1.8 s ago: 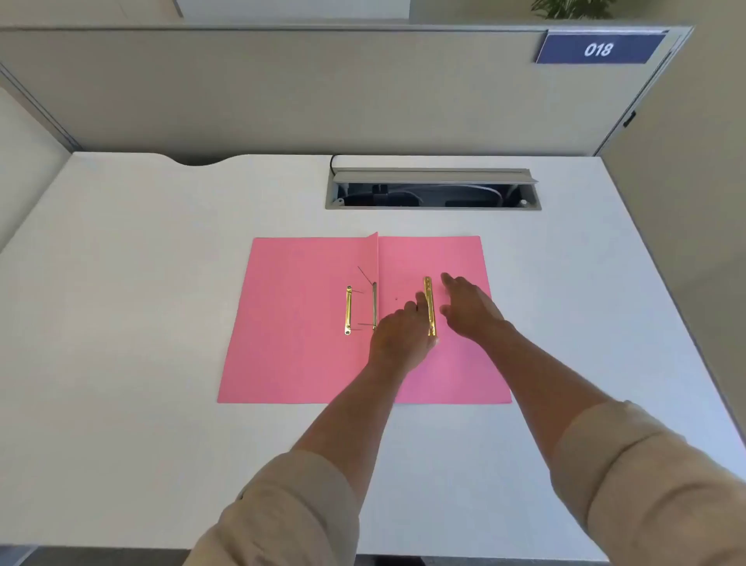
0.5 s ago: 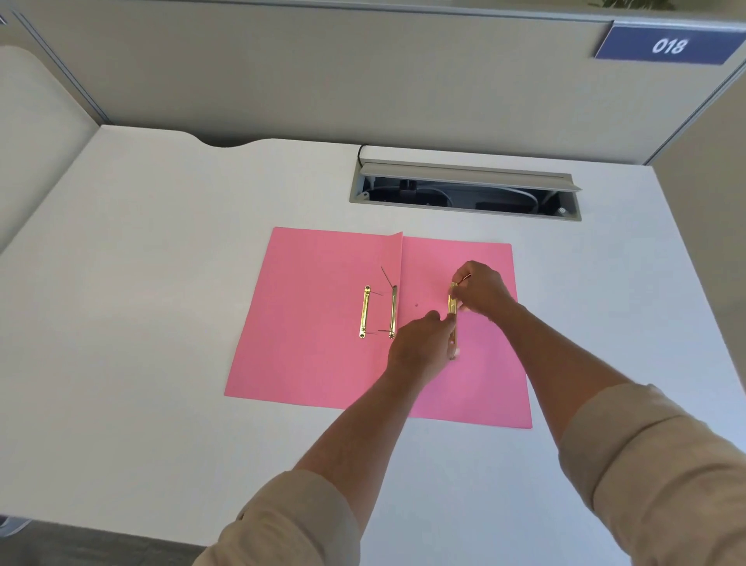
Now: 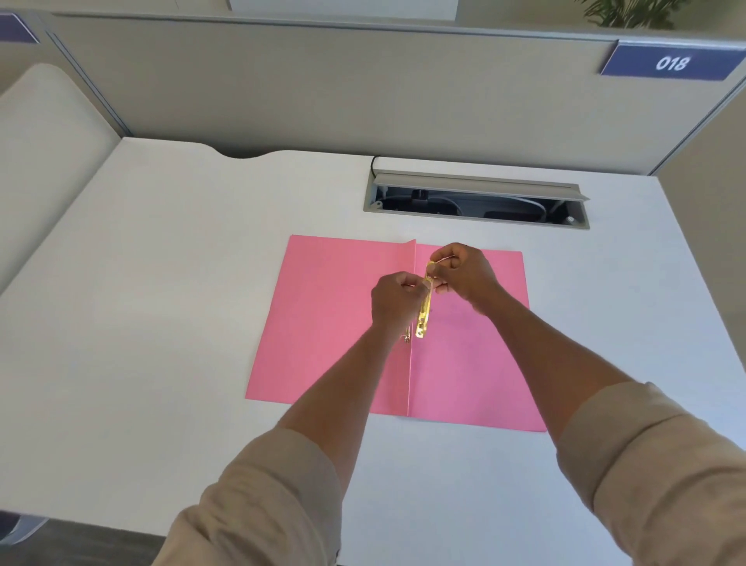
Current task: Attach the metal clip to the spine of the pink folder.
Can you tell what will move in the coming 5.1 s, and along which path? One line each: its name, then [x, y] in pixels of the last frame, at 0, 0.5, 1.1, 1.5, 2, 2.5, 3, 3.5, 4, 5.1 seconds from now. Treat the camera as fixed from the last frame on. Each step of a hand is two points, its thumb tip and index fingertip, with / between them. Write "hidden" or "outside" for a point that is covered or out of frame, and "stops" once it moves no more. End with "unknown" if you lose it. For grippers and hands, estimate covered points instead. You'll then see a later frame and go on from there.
gold metal clip bar: [425, 301] [385, 301] [386, 300] [387, 301] [393, 305] stops
left hand: [427, 283]/[425, 288] [383, 289]/[387, 290] [387, 285]/[387, 286] [389, 287]/[388, 289] [393, 295]/[391, 293] [401, 292]/[396, 293] stops
right hand: [431, 269]/[435, 265] [414, 287]/[409, 273] [401, 285]/[395, 284] [400, 286]/[396, 283] [407, 291]/[406, 278] [405, 344]/[398, 338] [401, 334]/[393, 334] [404, 329]/[396, 330] [406, 332]/[396, 332] [399, 328]/[392, 328]

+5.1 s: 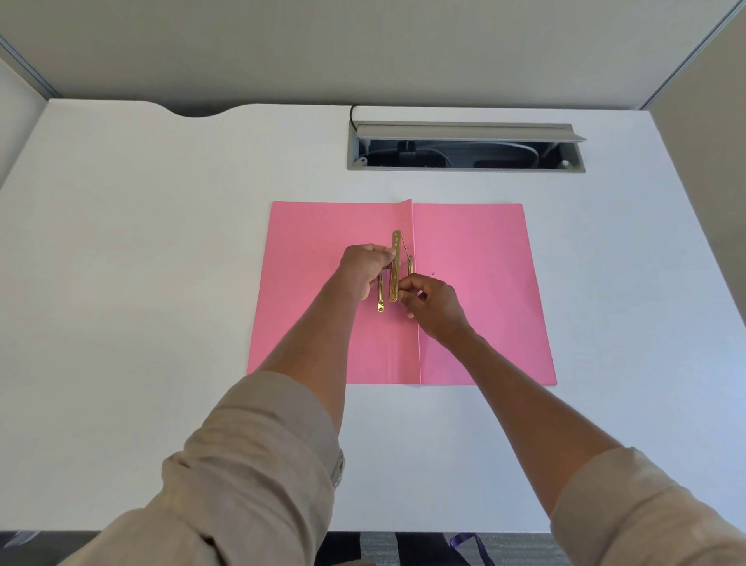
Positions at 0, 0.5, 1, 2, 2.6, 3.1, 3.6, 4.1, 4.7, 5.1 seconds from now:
gold metal clip bar: [395, 266] [395, 266] [398, 269] [412, 284] stops
left hand: [395, 253]/[393, 255] [396, 253]/[395, 257] [399, 255]/[394, 259] [404, 273]/[408, 277] [405, 267]/[408, 267] stops
right hand: [402, 295]/[395, 295] [406, 293]/[396, 294] [412, 294]/[399, 293] [420, 300]/[420, 296] [430, 263]/[422, 252] [414, 250]/[398, 243] [420, 258]/[407, 258] [424, 262]/[408, 262] [422, 260]/[406, 264] [415, 260]/[406, 258]

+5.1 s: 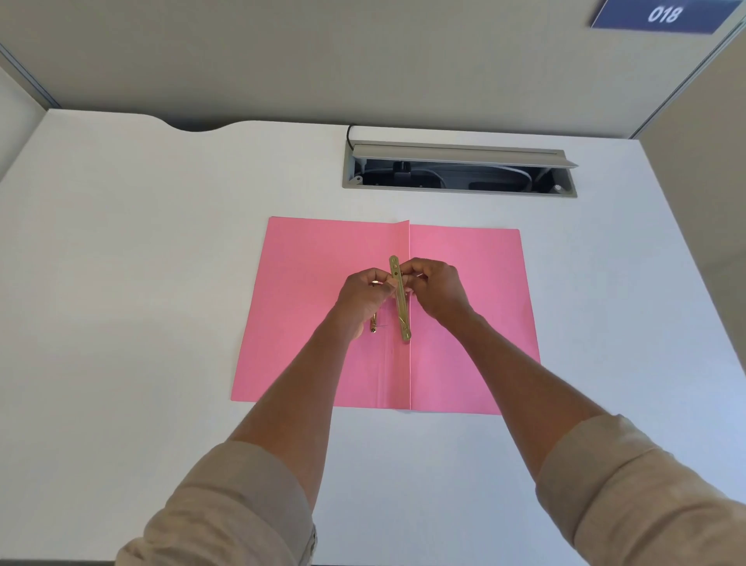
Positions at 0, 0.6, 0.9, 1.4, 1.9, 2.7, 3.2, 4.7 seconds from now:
left hand: [396, 282]/[397, 286] [394, 278]/[395, 283] [394, 281]/[396, 284] [394, 281]/[397, 284] [393, 279]/[394, 278] [396, 283]/[396, 283] [398, 286]/[399, 286] [413, 305]/[405, 289]
right hand: [407, 279]/[397, 278] [403, 279]/[397, 278] [404, 279]/[397, 278] [405, 279]/[399, 278] [404, 278]/[395, 277] [405, 278]/[398, 274] [417, 291]/[408, 289] [420, 277]/[415, 277]

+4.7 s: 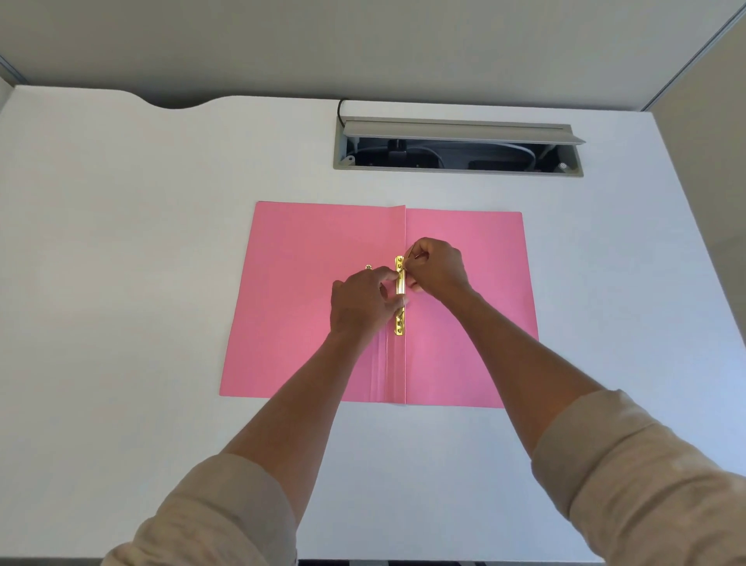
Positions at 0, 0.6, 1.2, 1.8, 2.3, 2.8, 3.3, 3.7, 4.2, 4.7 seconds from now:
left hand: [408, 294]/[400, 277] [406, 293]/[402, 270] [407, 294]/[402, 266] [405, 293]/[401, 265] [406, 293]/[401, 265] [406, 293]/[401, 265] [405, 293]/[401, 265] [404, 294]/[400, 270] [394, 315]/[401, 272] [393, 316]/[400, 274]
right hand: [416, 264]/[411, 265] [413, 263]/[407, 263] [408, 261]/[403, 260] [416, 265]/[413, 262] [413, 261]/[411, 260] [407, 255]/[404, 255] [414, 259]/[414, 257] [417, 263]/[418, 259] [404, 335]/[413, 336] [409, 314]/[406, 327]

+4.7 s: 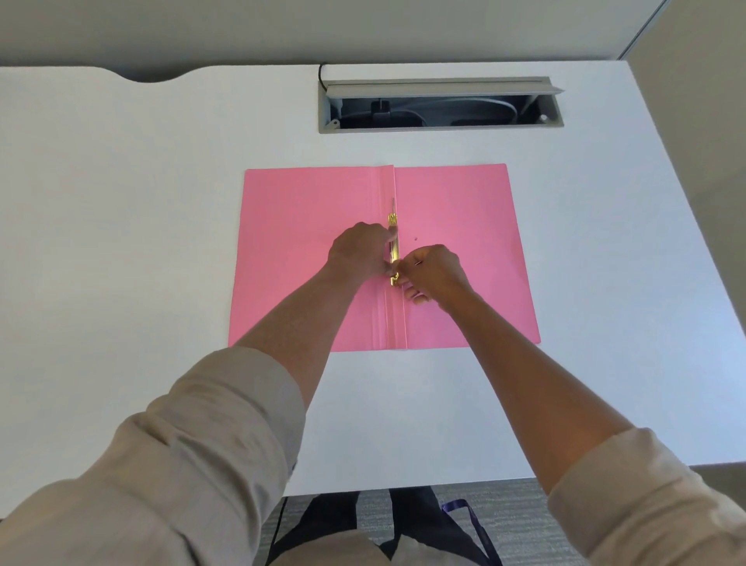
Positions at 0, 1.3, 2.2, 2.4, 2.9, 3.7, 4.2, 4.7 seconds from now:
right hand: [404, 265]/[402, 277] [405, 285]/[393, 280] [405, 292]/[391, 288] [404, 297]/[392, 306] [407, 295]/[394, 285] [410, 301]/[395, 294] [403, 299]/[401, 297] [430, 299]/[416, 295]

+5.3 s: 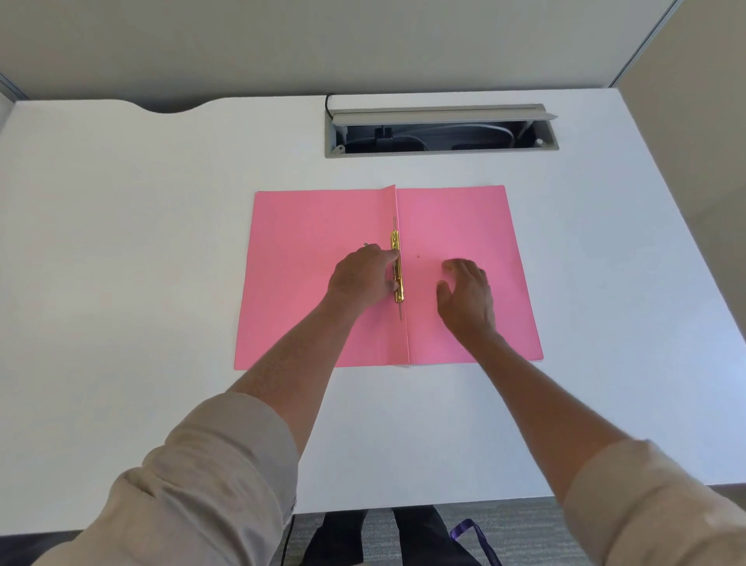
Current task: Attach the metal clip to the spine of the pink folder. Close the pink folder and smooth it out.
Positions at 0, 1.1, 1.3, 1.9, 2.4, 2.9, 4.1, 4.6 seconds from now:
pink folder: [385, 274] [385, 274] [385, 274] [385, 274] [386, 275] [433, 270] [443, 279] [446, 279]
left hand: [393, 284]/[392, 265] [300, 275]/[280, 257] [298, 275]/[280, 255] [259, 250]/[239, 253] [259, 213]/[251, 228] [389, 170]/[391, 180] [513, 278]/[504, 258] [468, 271]/[461, 265]
right hand: [444, 285]/[449, 263] [437, 275]/[459, 243] [437, 275]/[458, 243] [437, 275]/[458, 243] [437, 276]/[459, 243] [438, 275]/[460, 241] [532, 273]/[535, 247] [507, 267]/[521, 259]

